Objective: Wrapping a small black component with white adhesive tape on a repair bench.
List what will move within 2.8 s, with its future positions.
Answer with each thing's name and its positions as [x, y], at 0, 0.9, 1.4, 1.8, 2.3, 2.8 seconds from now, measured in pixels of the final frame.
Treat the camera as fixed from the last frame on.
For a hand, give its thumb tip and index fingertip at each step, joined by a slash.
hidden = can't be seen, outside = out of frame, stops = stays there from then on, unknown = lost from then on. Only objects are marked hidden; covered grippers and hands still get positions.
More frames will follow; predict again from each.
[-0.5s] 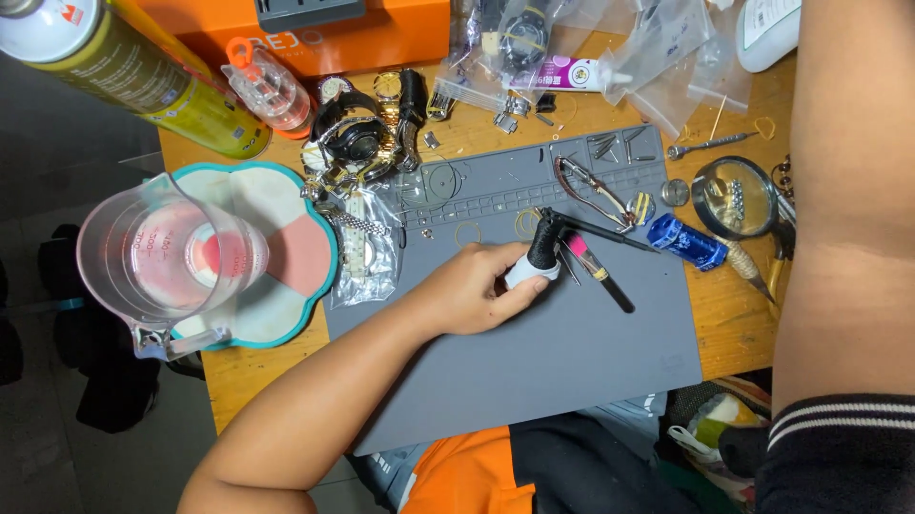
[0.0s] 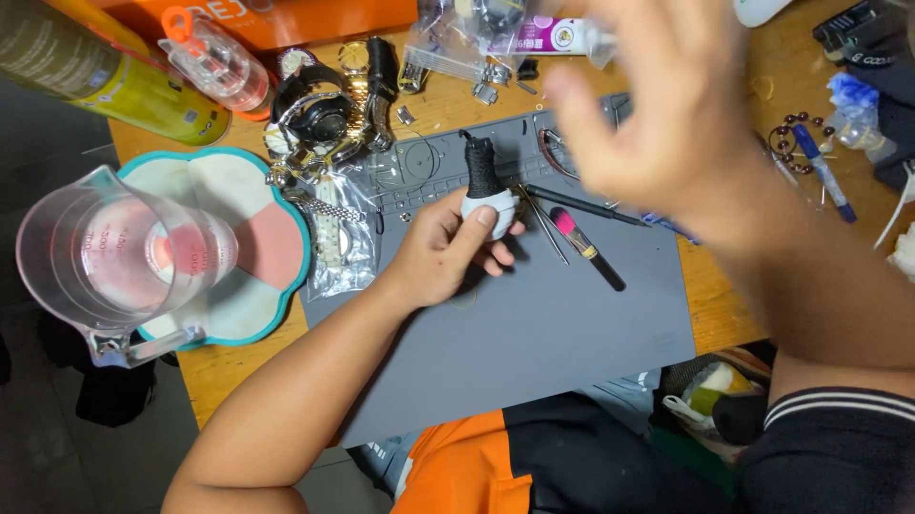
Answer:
black cord-wound component with white tape: [485, 187] [504, 185] [503, 185] [501, 184] [502, 194] [496, 187]
left hand: [490, 212]/[507, 220] [513, 221]/[523, 218] [513, 220]/[524, 213] [511, 219]/[523, 209] [496, 221]/[529, 213] [476, 215]/[508, 196]
right hand: [563, 63]/[570, 10] [529, 209]/[541, 207] [550, 205]/[538, 196] [544, 207]/[547, 210] [548, 218]/[552, 219] [550, 220]/[561, 226]

